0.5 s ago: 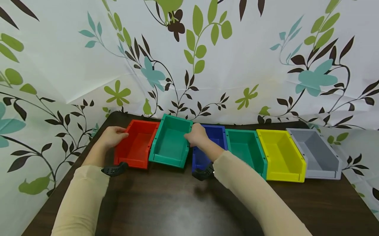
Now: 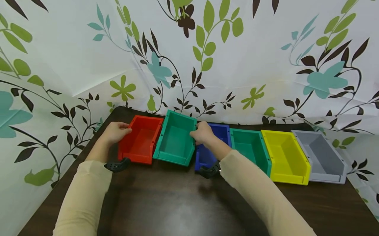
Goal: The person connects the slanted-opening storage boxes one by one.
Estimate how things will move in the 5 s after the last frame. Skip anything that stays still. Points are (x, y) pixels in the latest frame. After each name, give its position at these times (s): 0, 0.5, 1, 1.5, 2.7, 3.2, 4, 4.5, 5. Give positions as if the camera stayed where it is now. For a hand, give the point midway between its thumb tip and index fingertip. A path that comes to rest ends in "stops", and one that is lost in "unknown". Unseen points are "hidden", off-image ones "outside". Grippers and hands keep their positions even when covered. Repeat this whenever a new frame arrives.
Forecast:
right hand: (190, 132) (188, 131) (186, 131) (188, 126) (190, 125) (189, 128) (161, 119) (156, 128) (164, 129)

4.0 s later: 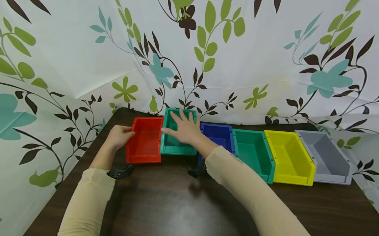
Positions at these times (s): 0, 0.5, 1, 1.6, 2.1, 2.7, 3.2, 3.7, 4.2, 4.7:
green storage bin: (179, 132) (180, 135) (178, 143) (177, 143) (178, 136) (179, 135) (179, 134) (180, 136) (181, 134) (182, 133)
right hand: (163, 120) (158, 129) (166, 129) (189, 134) (194, 131) (194, 130) (193, 129) (192, 128) (194, 124) (194, 123)

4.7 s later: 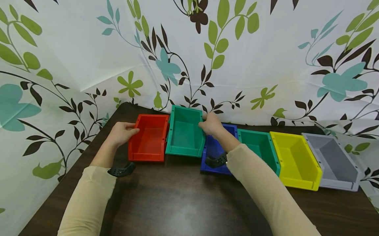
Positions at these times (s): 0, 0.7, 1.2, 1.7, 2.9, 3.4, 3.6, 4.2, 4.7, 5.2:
green storage bin: (187, 131) (186, 131) (185, 130) (184, 132) hidden hidden (183, 139) stops
left hand: (134, 128) (135, 128) (135, 128) (136, 127) (136, 126) (136, 126) (135, 125) (155, 118) (166, 126) (166, 126)
right hand: (199, 122) (196, 125) (174, 117) (163, 123) unknown

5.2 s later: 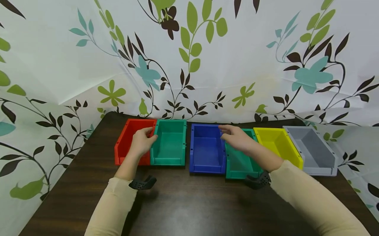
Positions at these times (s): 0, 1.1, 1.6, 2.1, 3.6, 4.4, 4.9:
blue storage bin: (207, 149) (201, 150) (202, 148) (202, 141) (200, 140) stops
right hand: (220, 131) (213, 139) (215, 134) (217, 131) (205, 124) (186, 127) (180, 128)

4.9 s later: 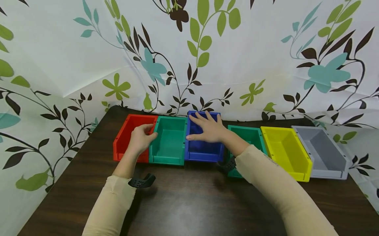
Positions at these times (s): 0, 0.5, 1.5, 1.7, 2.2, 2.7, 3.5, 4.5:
blue storage bin: (204, 136) (204, 138) (203, 142) (203, 143) (204, 143) (204, 143) (204, 143) (194, 143)
green storage bin: (247, 151) (247, 151) (247, 151) (247, 151) (247, 151) (247, 151) (247, 151) (235, 149)
left hand: (151, 129) (151, 129) (151, 129) (151, 129) (161, 124) (180, 130) (185, 133) (175, 133)

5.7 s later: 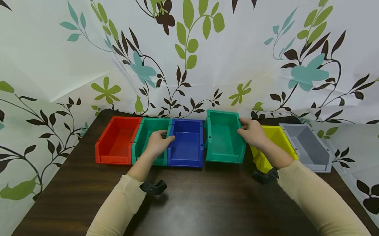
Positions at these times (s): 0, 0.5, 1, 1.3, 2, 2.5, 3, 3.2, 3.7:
green storage bin: (226, 136) (225, 135) (224, 136) (223, 136) (222, 138) (222, 140) (221, 142) stops
right hand: (240, 124) (239, 122) (238, 122) (232, 121) unknown

